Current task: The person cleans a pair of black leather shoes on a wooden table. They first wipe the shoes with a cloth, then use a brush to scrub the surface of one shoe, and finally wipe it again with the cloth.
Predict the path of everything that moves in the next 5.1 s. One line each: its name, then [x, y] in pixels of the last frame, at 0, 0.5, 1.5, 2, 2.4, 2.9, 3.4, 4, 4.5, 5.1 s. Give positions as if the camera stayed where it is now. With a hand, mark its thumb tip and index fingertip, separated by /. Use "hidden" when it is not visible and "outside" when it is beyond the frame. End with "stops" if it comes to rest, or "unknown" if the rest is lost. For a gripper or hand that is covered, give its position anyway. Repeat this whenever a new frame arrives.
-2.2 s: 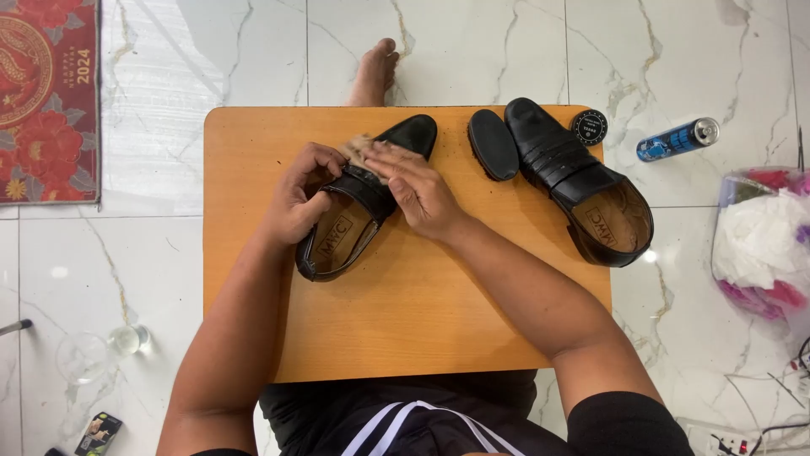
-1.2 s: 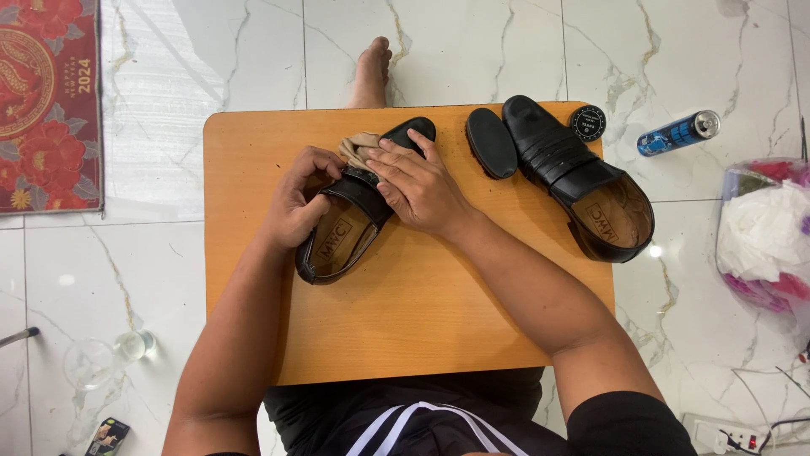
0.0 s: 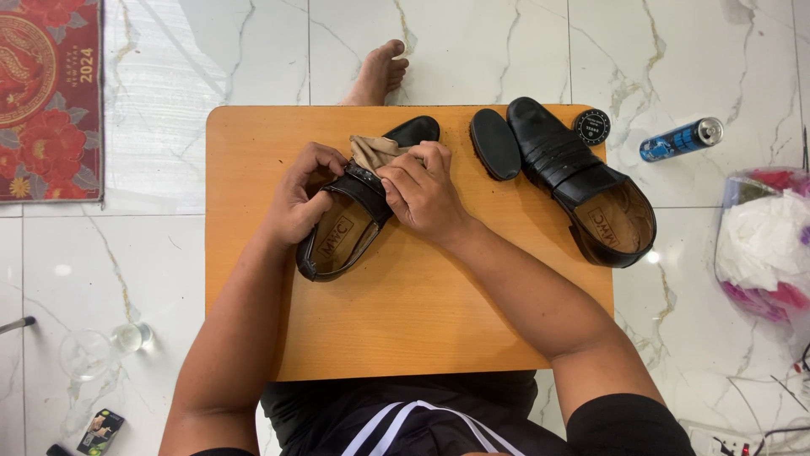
black leather shoe: [362, 195] [363, 194] [364, 194] [379, 188] [344, 136] [320, 126] [329, 116] [330, 115] [321, 112] [314, 110]
beige cloth: [373, 152] [367, 144] [416, 122] [432, 121] [381, 177] [367, 174] [372, 167] [374, 166] [374, 170] [374, 172]
left hand: [329, 200]/[340, 177] [328, 200]/[339, 177] [323, 212]/[353, 164] [352, 220]/[367, 142] [328, 167]/[302, 104] [309, 153]/[311, 138] [337, 182]/[335, 167] [334, 185]/[329, 174] [331, 182]/[323, 177] [325, 165]/[339, 161]
right hand: [380, 178]/[376, 174] [384, 169]/[374, 156] [426, 138]/[437, 98] [433, 152]/[445, 113] [378, 192]/[363, 208] [347, 247]/[356, 185] [353, 230]/[357, 177] [355, 230]/[359, 173] [356, 226]/[358, 182] [374, 225]/[357, 194]

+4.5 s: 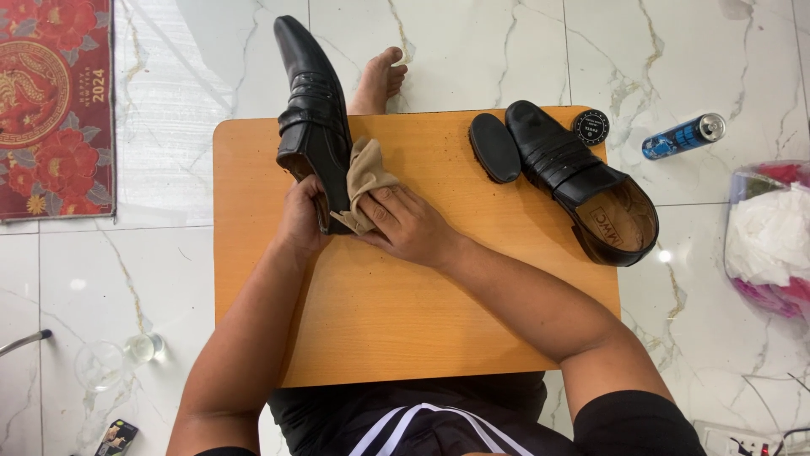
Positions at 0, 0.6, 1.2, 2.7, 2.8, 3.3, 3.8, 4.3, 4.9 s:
black leather shoe: [315, 125] [307, 124] [308, 122] [309, 127] [309, 133] [240, 138] [275, 178] [388, 247] [346, 207]
beige cloth: [366, 179] [365, 181] [369, 182] [369, 169] [363, 182] [357, 193] [360, 195] [362, 198] [361, 164]
left hand: [328, 192]/[320, 188] [320, 176]/[333, 172] [319, 178]/[331, 171] [300, 166]/[323, 158] [294, 162]/[317, 150] [268, 157]/[285, 124] [343, 212]/[337, 162] [352, 247]/[353, 245] [341, 240]/[320, 207]
right hand: [351, 234]/[350, 192] [367, 233]/[350, 203] [366, 231]/[361, 209] [372, 214]/[361, 187] [359, 238]/[355, 211] [350, 243]/[339, 217] [398, 203]/[395, 204] [372, 169]/[336, 198] [366, 219]/[347, 187]

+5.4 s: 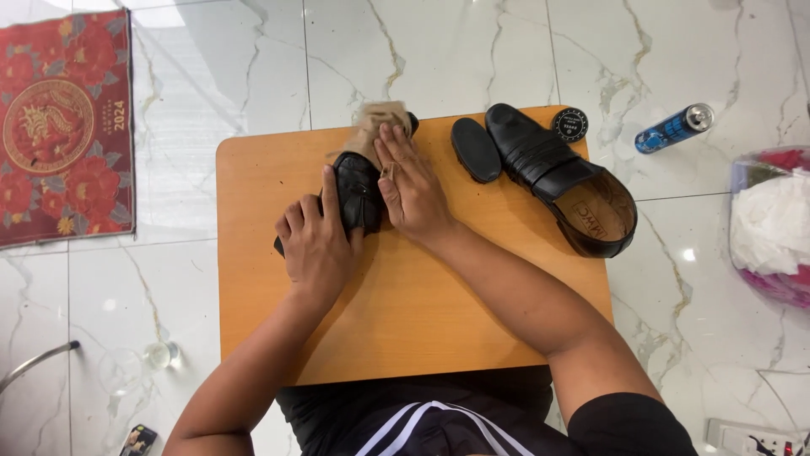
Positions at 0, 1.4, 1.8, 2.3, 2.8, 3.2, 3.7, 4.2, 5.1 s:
beige cloth: [377, 128] [367, 154] [361, 151] [364, 153] [383, 133] [350, 157] [360, 159] [371, 174] [377, 163]
left hand: [352, 220]/[322, 172] [352, 222]/[341, 173] [357, 223]/[335, 173] [356, 221]/[338, 172] [359, 220]/[338, 171] [363, 226]/[341, 178] [356, 223]/[339, 175] [344, 219]/[340, 182] [342, 215]/[339, 174]
right hand: [380, 180]/[371, 139] [368, 191]/[367, 164] [364, 194]/[365, 165] [359, 196]/[362, 171] [375, 177]/[371, 132] [352, 240]/[335, 201] [363, 210]/[355, 181] [353, 214]/[345, 187] [362, 206]/[357, 190]

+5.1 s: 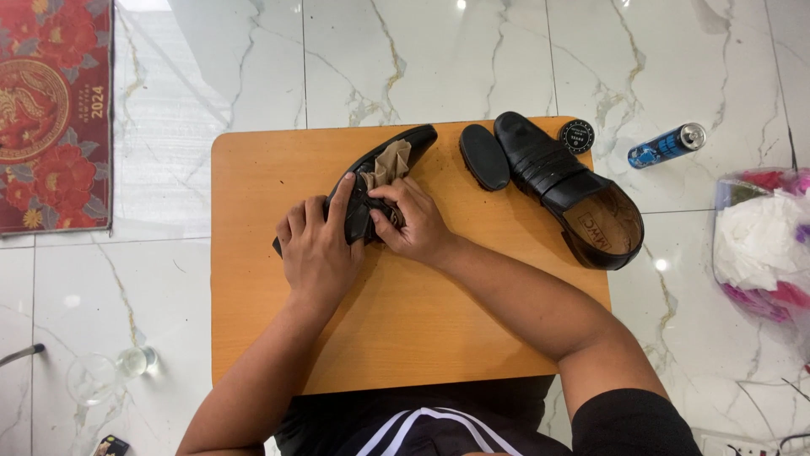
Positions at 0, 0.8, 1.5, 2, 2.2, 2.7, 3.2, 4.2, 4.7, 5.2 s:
right hand: [373, 208]/[368, 191] [373, 210]/[369, 191] [375, 208]/[372, 195] [388, 204]/[374, 197] [391, 203]/[375, 197] [392, 203]/[376, 197] [391, 201]/[376, 196] [417, 172]/[407, 165] [404, 193]/[398, 192] [403, 190]/[395, 190]

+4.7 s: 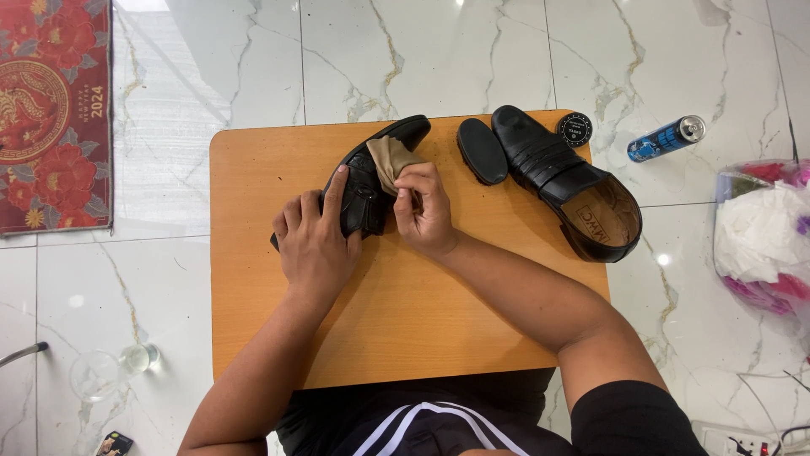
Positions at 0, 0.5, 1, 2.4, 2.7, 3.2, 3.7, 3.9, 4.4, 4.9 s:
beige cloth: [392, 162] [391, 160] [391, 160] [377, 168] [377, 167] [380, 157] [383, 155] [380, 155] [403, 135] [389, 146]
right hand: [400, 187]/[394, 187] [399, 184]/[390, 184] [398, 184]/[389, 184] [374, 209]/[362, 193] [373, 209]/[361, 194] [378, 216]/[353, 172] [382, 228]/[363, 168] [381, 219]/[367, 166] [381, 194]/[381, 141] [376, 204]/[374, 159]

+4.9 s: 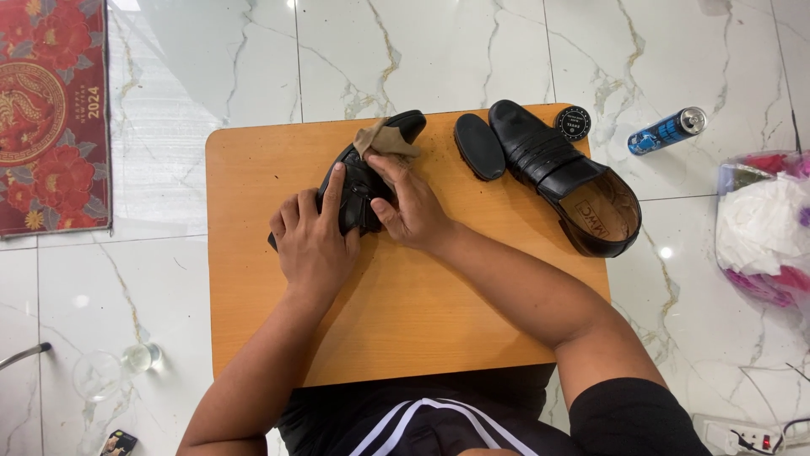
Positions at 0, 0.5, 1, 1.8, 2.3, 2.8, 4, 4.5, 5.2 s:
beige cloth: [386, 141] [368, 163] [383, 142] [376, 148] [404, 130] [381, 149] [384, 149] [401, 129] [407, 128]
right hand: [373, 199]/[371, 154] [358, 229]/[350, 181] [369, 194]/[366, 150] [371, 203]/[367, 159] [384, 178]/[388, 137] [370, 209]/[368, 163] [376, 206]/[372, 167] [393, 176]/[393, 140] [386, 178]/[387, 146]

